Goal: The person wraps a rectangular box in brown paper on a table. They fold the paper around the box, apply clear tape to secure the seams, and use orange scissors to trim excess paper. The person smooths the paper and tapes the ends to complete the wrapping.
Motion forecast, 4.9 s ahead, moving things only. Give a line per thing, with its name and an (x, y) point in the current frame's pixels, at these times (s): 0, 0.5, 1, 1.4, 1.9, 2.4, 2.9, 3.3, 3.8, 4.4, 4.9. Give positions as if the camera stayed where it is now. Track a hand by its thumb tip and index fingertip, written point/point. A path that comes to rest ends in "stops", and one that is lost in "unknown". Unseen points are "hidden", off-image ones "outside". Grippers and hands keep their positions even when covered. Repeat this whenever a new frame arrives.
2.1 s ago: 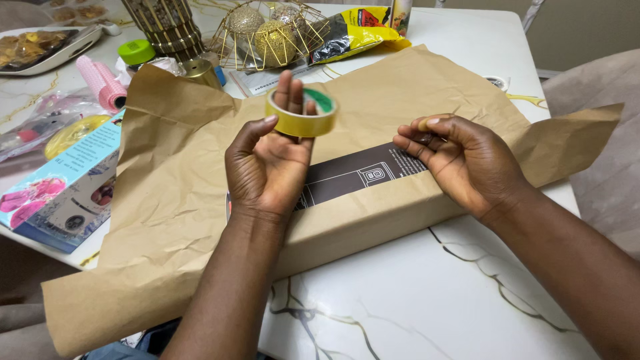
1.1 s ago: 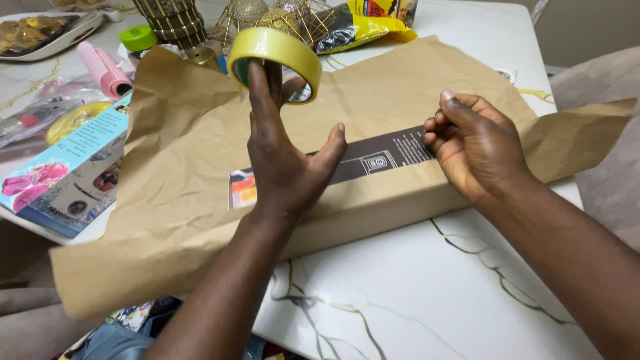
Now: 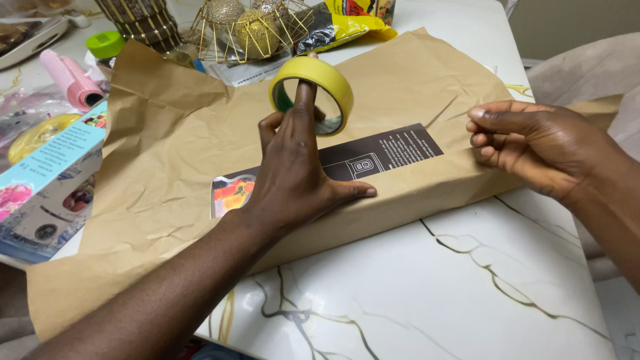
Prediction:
roll of yellowish clear tape: (311, 96) (305, 96) (300, 94) (300, 94) (314, 98) (323, 110) (328, 114) (333, 118) (327, 111) (333, 115) (335, 117)
large sheet of brown wrapping paper: (345, 132) (345, 131) (347, 129) (345, 129) (363, 127) (371, 123) (378, 123) (383, 122) (382, 117) (391, 116) (387, 122)
left hand: (371, 197)/(306, 79) (371, 189)/(299, 69) (368, 192)/(306, 67) (366, 192)/(311, 72) (368, 197)/(345, 125) (369, 197)/(347, 140) (368, 201)/(346, 150) (363, 202)/(341, 159) (363, 200)/(342, 152) (365, 199)/(342, 157) (364, 200)/(340, 160)
right hand: (484, 114)/(480, 114) (468, 123)/(461, 126) (493, 110)/(483, 114) (473, 124)/(466, 128) (473, 137)/(467, 141) (469, 149)/(466, 148) (462, 158)/(458, 157) (452, 166)/(445, 162) (460, 138)/(444, 156) (423, 166)/(425, 163) (391, 172)/(400, 170)

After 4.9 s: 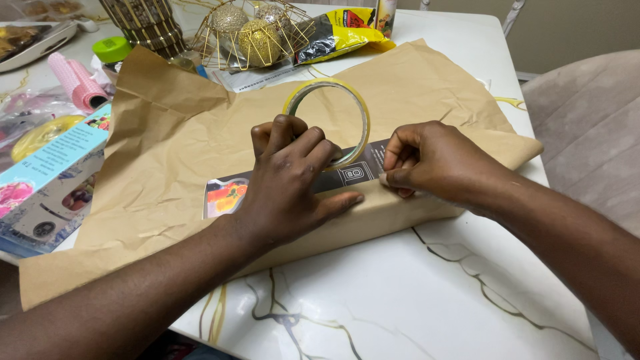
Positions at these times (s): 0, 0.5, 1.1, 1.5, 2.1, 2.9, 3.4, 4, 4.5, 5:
roll of yellowish clear tape: (326, 124) (296, 143) (267, 122) (258, 113) (240, 102) (156, 161) (157, 170) (161, 174) (164, 173) (172, 175)
large sheet of brown wrapping paper: (372, 128) (291, 136) stops
left hand: (355, 203)/(331, 165) (286, 189)/(278, 176) (275, 172)/(255, 113) (257, 124)/(236, 91) (217, 75)/(199, 72) (142, 137)/(119, 119) (153, 139)/(129, 126) (159, 149)/(139, 133) (162, 149)/(147, 128) (173, 154)/(160, 132)
right hand: (382, 176)/(391, 175) (370, 182)/(391, 173) (369, 183)/(389, 177) (374, 175)/(393, 174) (378, 179)/(391, 173) (381, 179)/(384, 177) (373, 183)/(372, 178) (370, 191)/(333, 181) (365, 202)/(300, 194) (371, 201)/(310, 164)

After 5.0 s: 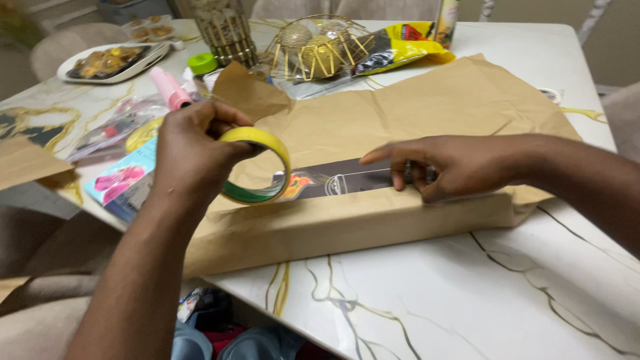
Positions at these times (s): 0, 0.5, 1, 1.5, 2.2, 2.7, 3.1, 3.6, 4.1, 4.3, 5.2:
roll of yellowish clear tape: (252, 166) (258, 162) (260, 140) (278, 118) (278, 127) (276, 140) (272, 137) (259, 147) (241, 148) (240, 143) (230, 152)
large sheet of brown wrapping paper: (370, 130) (370, 130) (370, 130) (370, 118) (374, 119) (341, 125) stops
left hand: (255, 148)/(246, 129) (264, 148)/(252, 125) (262, 142)/(244, 100) (247, 221)/(249, 216) (261, 205)/(248, 213) (272, 155)/(256, 148) (265, 139)/(260, 150) (245, 141)/(263, 159) (225, 141)/(246, 163) (226, 137)/(243, 161) (210, 142)/(215, 170)
right hand: (429, 202)/(369, 164) (312, 190)/(301, 125) (280, 145)/(281, 133) (296, 133)/(302, 128) (298, 144)/(304, 136) (297, 155)/(296, 143) (293, 159)/(294, 144) (317, 129)/(312, 124) (355, 183)/(355, 177) (356, 181)/(347, 181) (332, 196)/(311, 194)

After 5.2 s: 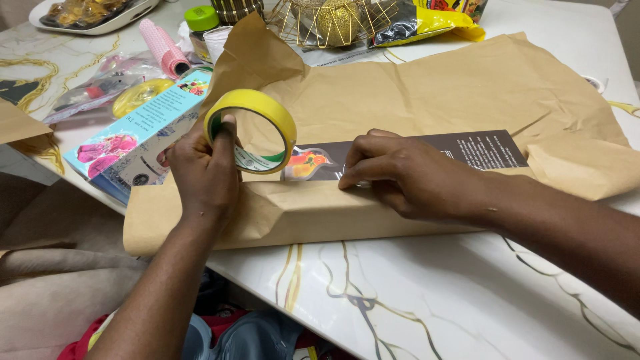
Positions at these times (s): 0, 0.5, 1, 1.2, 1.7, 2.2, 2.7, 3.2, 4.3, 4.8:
roll of yellowish clear tape: (250, 132) (252, 144) (249, 138) (255, 139) (257, 138) (236, 158) (231, 186) (233, 187) (269, 215) (269, 215)
long dark brown printed box: (440, 152) (440, 152) (440, 152) (440, 152) (440, 152) (440, 152) (440, 152) (440, 152) (440, 152) (425, 190)
large sheet of brown wrapping paper: (390, 115) (390, 115) (390, 115) (390, 115) (383, 114) (388, 112) (395, 107) (395, 107) (395, 107) (413, 133)
left hand: (229, 118)/(232, 151) (229, 130)/(221, 162) (230, 122)/(220, 153) (245, 132)/(230, 151) (245, 197)/(260, 190) (262, 188)/(267, 192) (218, 201)/(234, 176) (220, 192)/(236, 176) (415, 243)/(398, 183) (349, 283)/(336, 269)
right hand: (367, 192)/(343, 189) (317, 185)/(300, 186) (282, 165)/(290, 147) (281, 161)/(288, 161) (290, 156)/(286, 155) (259, 158)/(269, 160) (288, 132)/(285, 126) (322, 185)/(320, 178) (438, 251)/(445, 186) (464, 236)/(458, 133)

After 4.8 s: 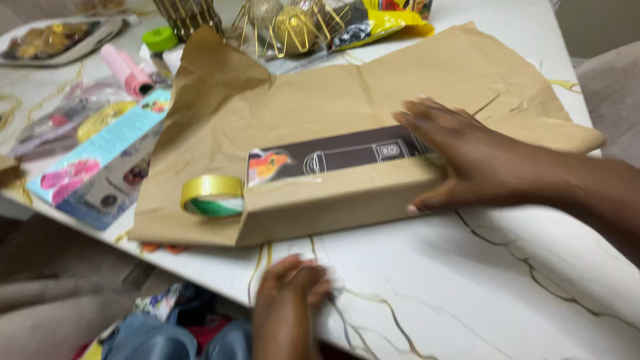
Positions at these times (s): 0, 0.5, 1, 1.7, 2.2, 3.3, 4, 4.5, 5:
roll of yellowish clear tape: (213, 196) (213, 196) (213, 196) (213, 196) hidden (238, 190) (218, 194) (219, 194) (218, 203)
orange-handled scissors: (163, 247) (163, 247) (163, 247) (94, 261) outside (290, 79) (273, 98) (341, 271) (331, 308)
long dark brown printed box: (360, 160) (376, 157) (384, 151) (410, 145) stops
left hand: (312, 257)/(303, 248) (291, 198)/(314, 196) (146, 237)/(123, 234) (39, 285)/(63, 279) outside (245, 189)/(233, 177) (241, 194)/(230, 192) (240, 178)/(227, 189) (240, 178)/(232, 190)
right hand: (416, 206)/(405, 109) (401, 199)/(367, 123) (419, 197)/(375, 121) (251, 242)/(226, 210) (71, 253)/(70, 230) (282, 108)/(283, 117) (273, 135)/(283, 144) (361, 266)/(381, 342) (350, 327)/outside

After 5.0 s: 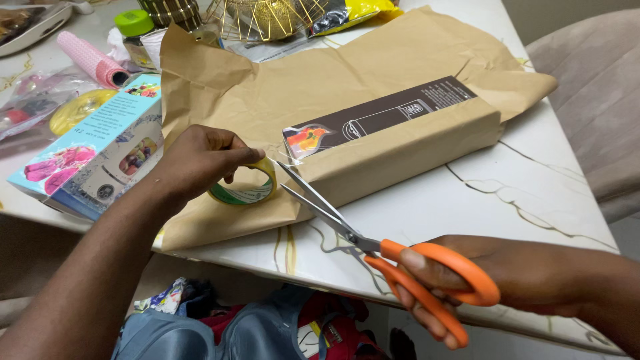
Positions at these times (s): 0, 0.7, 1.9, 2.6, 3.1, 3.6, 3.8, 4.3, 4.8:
roll of yellowish clear tape: (241, 180) (237, 183) (76, 118) (90, 114) stops
orange-handled scissors: (380, 248) (317, 233) (409, 91) (313, 70) (322, 67) (333, 61) (332, 59) (337, 54) (333, 59)
large sheet of brown wrapping paper: (360, 85) (360, 85) (360, 85) (360, 85) (361, 64) (371, 63) (375, 58) (376, 58) (379, 63)
left hand: (257, 156)/(247, 171) (253, 162)/(243, 175) (120, 121)/(83, 108) (354, 181)/(322, 144) (316, 172)/(289, 168) (335, 184)/(308, 187) (333, 170)/(292, 157) (353, 177)/(305, 164) (334, 167)/(292, 176)
right hand: (408, 254)/(420, 306) (317, 235)/(331, 293) (411, 145)/(432, 139) (323, 131)/(326, 116) (326, 115)/(328, 110) (335, 109)/(336, 108) (334, 105)/(336, 109) (336, 104)/(335, 105) (335, 108)/(334, 112)

